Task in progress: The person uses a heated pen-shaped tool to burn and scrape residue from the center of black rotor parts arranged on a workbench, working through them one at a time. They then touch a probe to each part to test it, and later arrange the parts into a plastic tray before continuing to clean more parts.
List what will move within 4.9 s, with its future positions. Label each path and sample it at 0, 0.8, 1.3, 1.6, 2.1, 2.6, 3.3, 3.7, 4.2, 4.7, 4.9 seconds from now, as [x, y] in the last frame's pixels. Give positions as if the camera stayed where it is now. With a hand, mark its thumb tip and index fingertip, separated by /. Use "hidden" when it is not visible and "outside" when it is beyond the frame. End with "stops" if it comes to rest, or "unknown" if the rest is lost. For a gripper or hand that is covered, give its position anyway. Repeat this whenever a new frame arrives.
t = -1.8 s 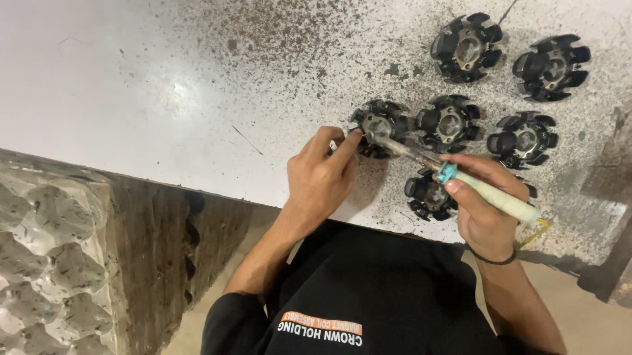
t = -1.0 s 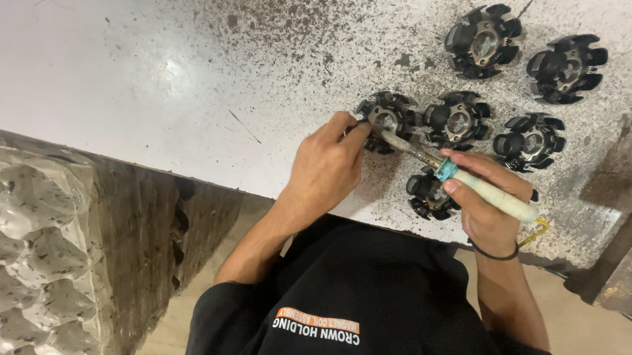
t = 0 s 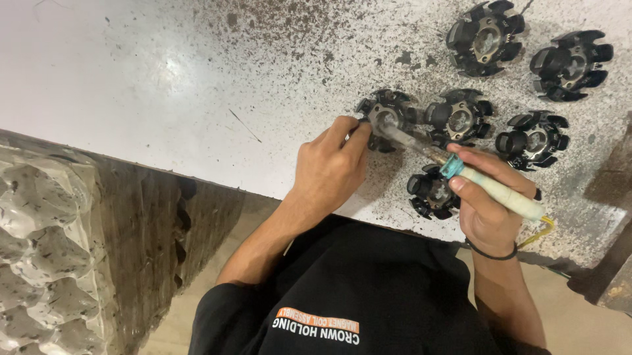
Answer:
soldering iron with cream handle and teal collar: [466, 174] [606, 271] [601, 286] [612, 247] [605, 236] [605, 236] hidden hidden hidden hidden hidden
soldering iron with blue and cream handle: hidden hidden outside outside outside outside [525, 195] [503, 266] [478, 266] stops
thin solder wire: [369, 122] [452, 265] [459, 279] [452, 262] [455, 270] [453, 246] [431, 206] [418, 183] [415, 191] stops
left hand: [361, 141]/[366, 125] [415, 249]/[438, 243] [453, 275]/[461, 276] [446, 258]/[456, 261] [448, 265]/[457, 265] [448, 246]/[457, 245] [508, 231]/[517, 229] [395, 190]/[421, 185] [395, 201]/[412, 189] [401, 203]/[415, 191] [391, 199]/[410, 191]
right hand: [456, 184]/[461, 162] [605, 282]/[626, 265] [628, 318]/[621, 286] [609, 269]/[629, 267] outside outside [432, 260]/[479, 229] [498, 266]/[488, 243] [461, 262]/[460, 245] [473, 261]/[464, 247] [475, 261]/[467, 246]

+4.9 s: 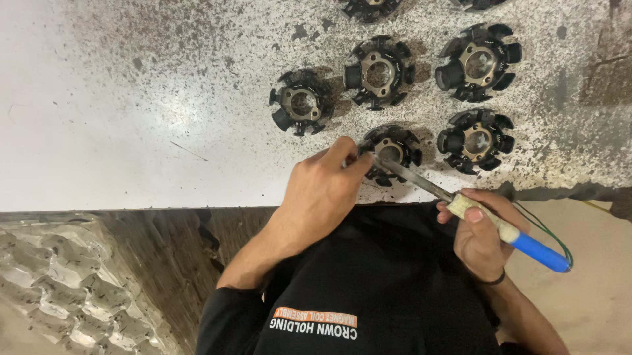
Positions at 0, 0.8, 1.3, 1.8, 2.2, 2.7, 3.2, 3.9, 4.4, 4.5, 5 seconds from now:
soldering iron with blue and cream handle: [474, 213] [473, 220] [476, 216] [474, 219] [473, 218] [545, 199] [473, 137] [477, 132] [473, 133] [477, 131] [504, 128]
thin solder wire: [374, 158] [374, 158] [374, 156] [373, 155] [374, 157] [369, 119] [363, 78] [366, 71] [367, 73] [366, 74] [329, 111]
left hand: [353, 173]/[369, 159] [362, 178]/[369, 159] [352, 178]/[368, 155] [351, 175]/[368, 155] [351, 173]/[367, 157] [335, 188]/[357, 173] [338, 93]/[351, 79] [349, 82]/[361, 74] [348, 88]/[358, 76] [347, 86]/[359, 74] [347, 87]/[358, 70]
right hand: [478, 211]/[468, 196] [474, 217]/[465, 203] [473, 214]/[467, 200] [469, 216]/[463, 201] [468, 216]/[463, 201] [541, 201]/[543, 173] [470, 132]/[475, 118] [477, 128]/[479, 115] [478, 129]/[478, 114] [480, 129]/[483, 112] [520, 123]/[525, 104]

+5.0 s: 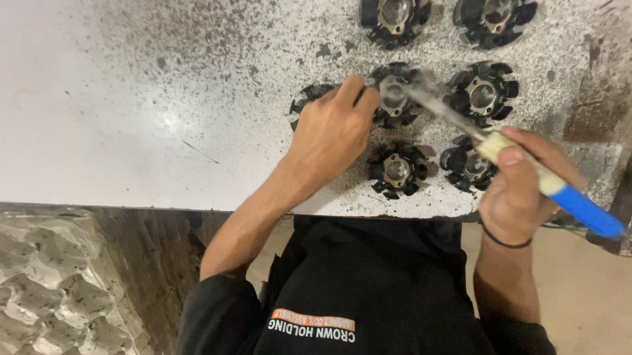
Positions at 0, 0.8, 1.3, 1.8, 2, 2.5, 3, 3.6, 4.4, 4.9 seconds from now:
soldering iron with blue and cream handle: [506, 154] [483, 64] [487, 60] [489, 58] [490, 57] [520, 50] [579, 62] [565, 70] stops
thin solder wire: [342, 127] [290, 169] [298, 168] [300, 156] [301, 156] [301, 165] [304, 155] [288, 209] [459, 12] [463, 8]
left hand: [362, 106]/[375, 92] [361, 16]/[373, 8] [363, 14]/[373, 10] [370, 16]/[370, 18] [365, 12]/[372, 9] [369, 1]/[369, 2] outside [444, 17]/[459, 10] [442, 19]/[448, 14] [442, 11]/[455, 0]
right hand: [517, 151]/[521, 136] [482, 60]/[483, 44] [484, 53]/[481, 40] [491, 50]/[488, 37] [487, 51]/[485, 36] [529, 43]/[526, 25] [587, 57]/[587, 43] [566, 57]/[566, 43] [572, 65]/[568, 52] [566, 61]/[565, 47]

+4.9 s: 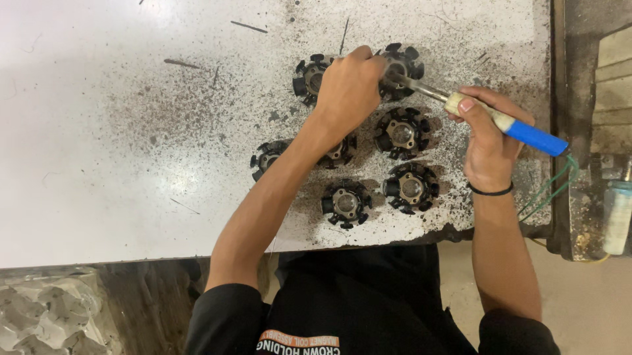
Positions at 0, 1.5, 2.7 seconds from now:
soldering iron with blue and cream handle: [472, 109] [467, 195] [473, 200]
thin solder wire: [386, 71] [390, 139] [394, 136]
left hand: [371, 75]/[379, 67] [375, 147]/[382, 141] [378, 140]/[386, 134]
right hand: [467, 100]/[465, 89] [471, 195]/[473, 182] [482, 199]/[497, 190]

